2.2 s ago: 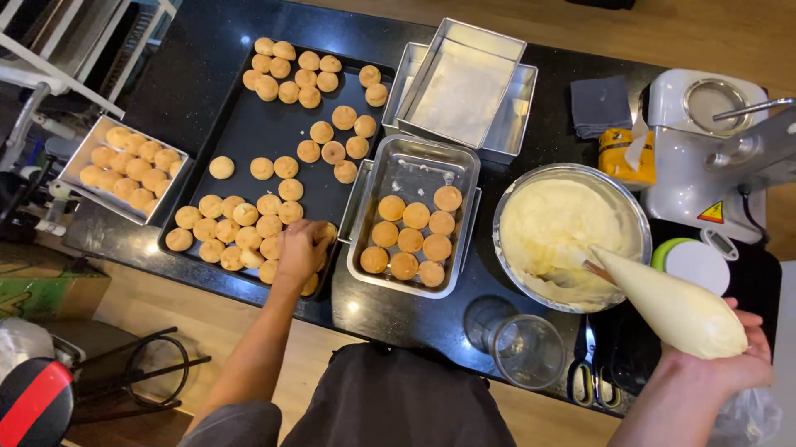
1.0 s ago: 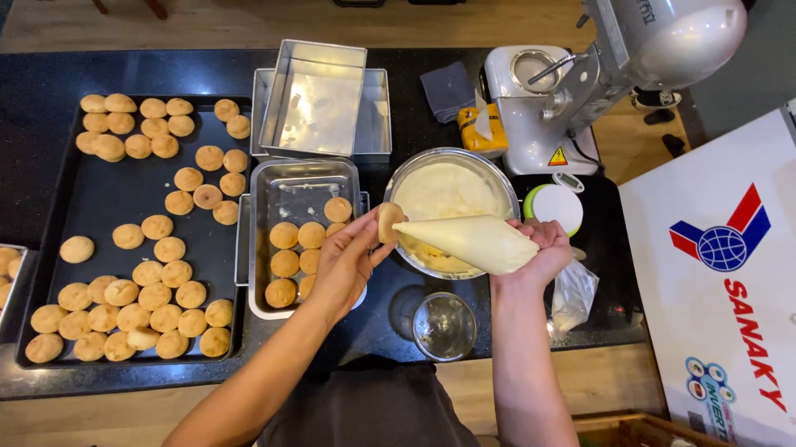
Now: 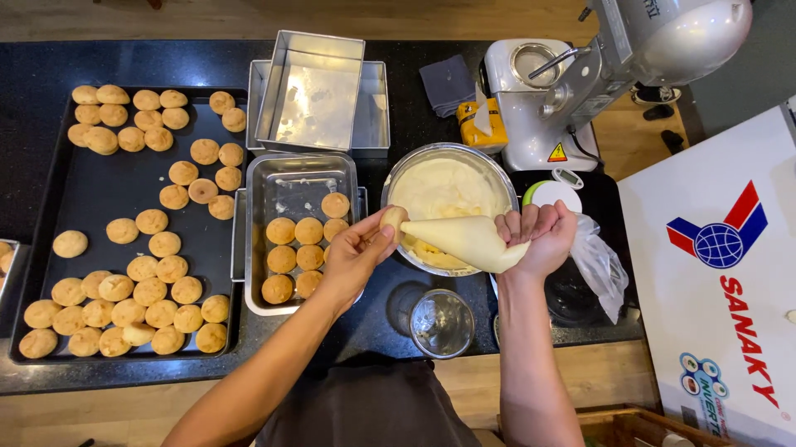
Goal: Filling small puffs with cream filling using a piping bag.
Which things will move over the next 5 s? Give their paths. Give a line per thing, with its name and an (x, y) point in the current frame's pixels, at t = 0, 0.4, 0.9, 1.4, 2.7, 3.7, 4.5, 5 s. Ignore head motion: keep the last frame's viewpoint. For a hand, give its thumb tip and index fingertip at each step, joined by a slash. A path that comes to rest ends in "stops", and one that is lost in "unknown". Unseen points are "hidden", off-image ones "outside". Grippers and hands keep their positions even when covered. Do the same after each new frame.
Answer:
cream-filled piping bag: (473, 241) (474, 240) (476, 243) (483, 244) (522, 258) (522, 258) (461, 191) (487, 163)
small golden puff: (393, 222) (395, 223) (395, 224) (399, 233) (377, 222) (314, 200) (299, 201) (299, 201)
left hand: (388, 229)/(395, 210) (391, 229)/(397, 211) (390, 229)/(396, 211) (398, 236)/(402, 222) (365, 203)/(379, 218) (329, 207)/(312, 189) (506, 170)/(496, 119) (523, 147)/(542, 144)
right hand: (564, 201)/(542, 238) (563, 204)/(541, 241) (564, 207)/(545, 242) (550, 225)/(548, 245) (600, 253)/(585, 271) (598, 252)/(583, 270) (466, 169)/(466, 156) (466, 171)/(454, 154)

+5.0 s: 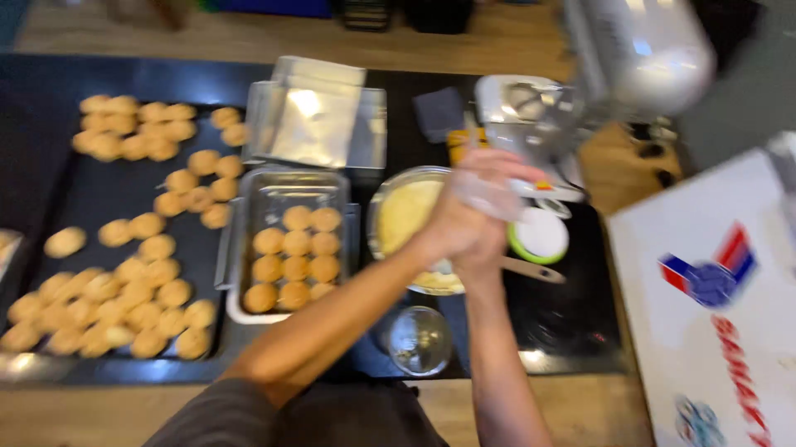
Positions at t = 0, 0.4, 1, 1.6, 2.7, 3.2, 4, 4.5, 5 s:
cream-filled piping bag: (483, 199) (539, 275) (529, 296) (521, 313) (511, 277) (504, 275) (496, 272) (499, 274) (513, 274)
small golden puff: (162, 271) (162, 271) hidden hidden (425, 249) (422, 255) (421, 255) (423, 253) (431, 257)
left hand: (514, 187)/(533, 184) (531, 235)/(529, 233) (196, 274)/(179, 265) (181, 278)/(175, 271) (404, 249)/(418, 231) (412, 261)/(418, 235) (410, 257)/(417, 237) (412, 256)/(418, 236) (423, 265)/(425, 239)
right hand: (464, 204)/(453, 188) (500, 226)/(486, 222) unknown

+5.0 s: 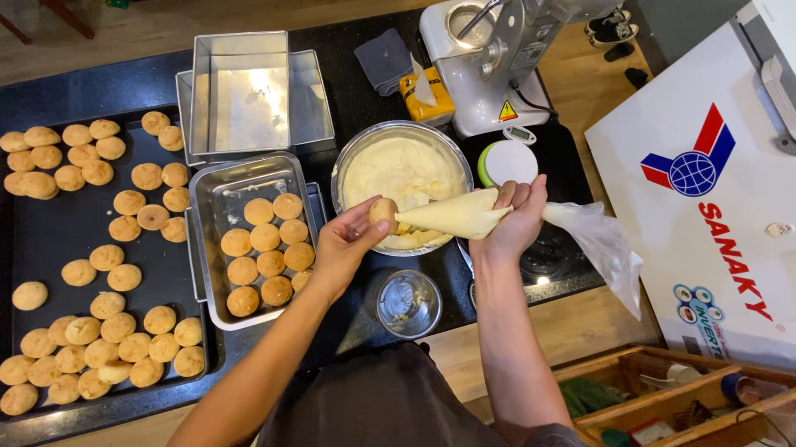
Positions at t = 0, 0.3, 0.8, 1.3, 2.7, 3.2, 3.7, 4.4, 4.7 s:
cream-filled piping bag: (473, 214) (490, 216) (503, 221) (511, 232) (444, 205) stops
small golden puff: (383, 215) (377, 214) (382, 253) (239, 209) (224, 215) stops
small golden puff: (124, 277) (124, 277) (124, 277) (124, 277) (289, 206) (339, 202) (351, 205) (357, 204) (358, 202)
left hand: (382, 226)/(380, 198) (383, 225)/(380, 200) (373, 268)/(388, 239) (245, 219)/(237, 198) (278, 212)/(285, 194) (330, 209)/(341, 184) (347, 210)/(352, 187) (360, 216)/(357, 187) (363, 215)/(359, 187)
right hand: (547, 177)/(522, 213) (564, 187)/(539, 219) (576, 197)/(553, 228) (583, 213)/(562, 242) (525, 181)/(487, 198) (528, 171)/(489, 203) (515, 156)/(486, 200) (515, 163)/(488, 202) (511, 166)/(487, 205)

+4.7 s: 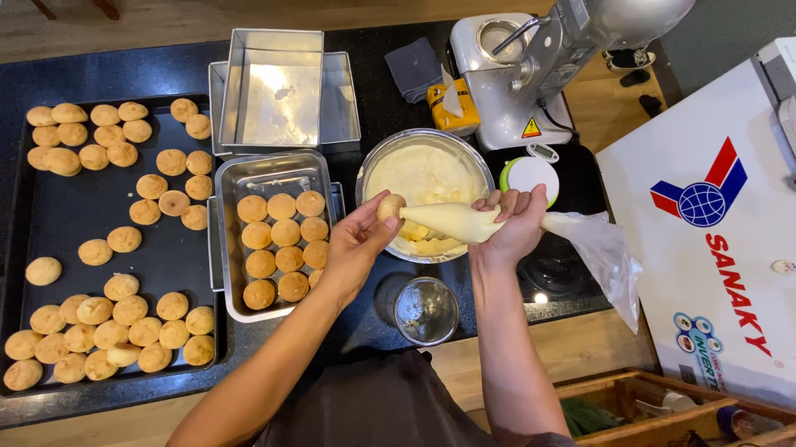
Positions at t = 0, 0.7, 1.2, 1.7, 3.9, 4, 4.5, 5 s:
cream-filled piping bag: (473, 223) (477, 230) (484, 229) (500, 232) (503, 227) (513, 229) (538, 254) (508, 246)
small golden puff: (391, 209) (397, 215) (405, 223) (401, 237) (302, 190) stops
small golden puff: (144, 211) (144, 211) (144, 211) (144, 211) (144, 211) (144, 211) (144, 211) (159, 223)
left hand: (395, 222)/(390, 193) (398, 225)/(398, 208) (412, 233)/(408, 215) (401, 254)/(404, 222) outside outside (167, 232)/(146, 223) (167, 223)/(166, 220)
right hand: (546, 186)/(519, 221) (547, 207)/(528, 224) (571, 205)/(538, 226) (588, 217)/(551, 244) (576, 211)/(561, 239) (579, 215)/(567, 243) (587, 229)/(574, 258) (578, 236)/(549, 242)

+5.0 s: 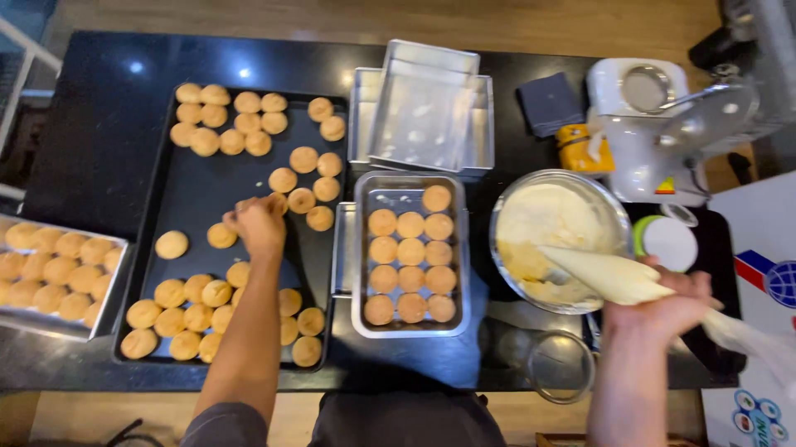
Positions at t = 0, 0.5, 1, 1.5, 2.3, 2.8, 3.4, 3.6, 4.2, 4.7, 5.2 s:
cream-filled piping bag: (622, 278) (583, 257) (626, 268) (616, 264) (617, 266) (608, 268) (618, 272) (631, 274) (630, 284) (602, 279) (609, 312)
small golden puff: (276, 202) (490, 235) (553, 250) (547, 250) (544, 246) (541, 247) (529, 248) (537, 263) (520, 266) (536, 250) (439, 204)
left hand: (276, 201)/(274, 198) (467, 238)/(471, 217) (522, 258)/(522, 227) (527, 256)/(524, 226) (528, 253)/(524, 224) (532, 254)/(525, 227) (521, 260)/(520, 234) (525, 278)/(534, 247) (511, 277)/(514, 251) (523, 248)/(522, 237) (441, 210)/(428, 195)
right hand: (706, 281)/(676, 283) (677, 237)/(645, 264) (751, 238)/(694, 274) (722, 227)/(677, 268) (715, 231)/(677, 269) (698, 233)/(664, 267) (707, 255)/(677, 279) (724, 267)/(691, 290) (721, 275)/(689, 298) (682, 269)/(660, 291) (690, 305)/(649, 321)

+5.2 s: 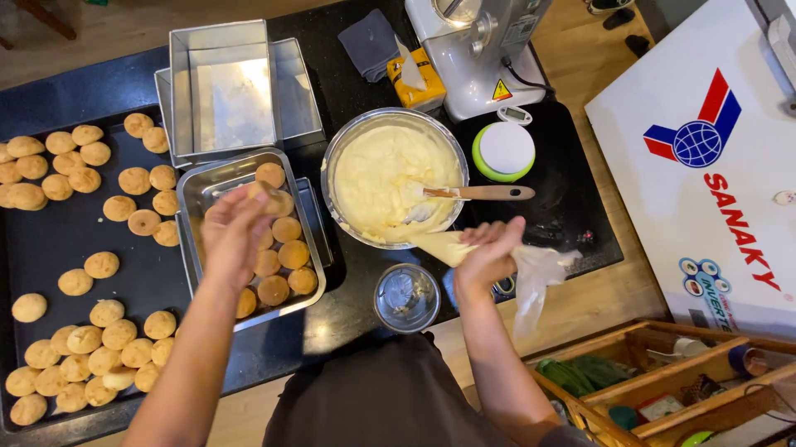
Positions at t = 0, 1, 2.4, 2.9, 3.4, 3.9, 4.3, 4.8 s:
cream-filled piping bag: (458, 250) (403, 174) (417, 158) (480, 212) (480, 249) (485, 249) (444, 209) (430, 201)
small golden puff: (259, 195) (234, 192) stops
small golden puff: (75, 282) (75, 282) (75, 282) (83, 280) (89, 278) (105, 212) (341, 198) (352, 199)
left hand: (262, 200)/(252, 188) (340, 204)/(325, 146) (408, 144)/(419, 123) (84, 261)/(73, 253) (104, 283)/(104, 286) (131, 219)/(129, 215) (340, 205)/(346, 189) (348, 208)/(355, 185)
right hand: (525, 219)/(497, 247) (397, 168)/(400, 178) (406, 153)/(398, 157) (530, 184)/(502, 194) (557, 242)/(521, 242) (563, 241)/(512, 249) (536, 182)/(487, 214) (516, 157)/(472, 197)

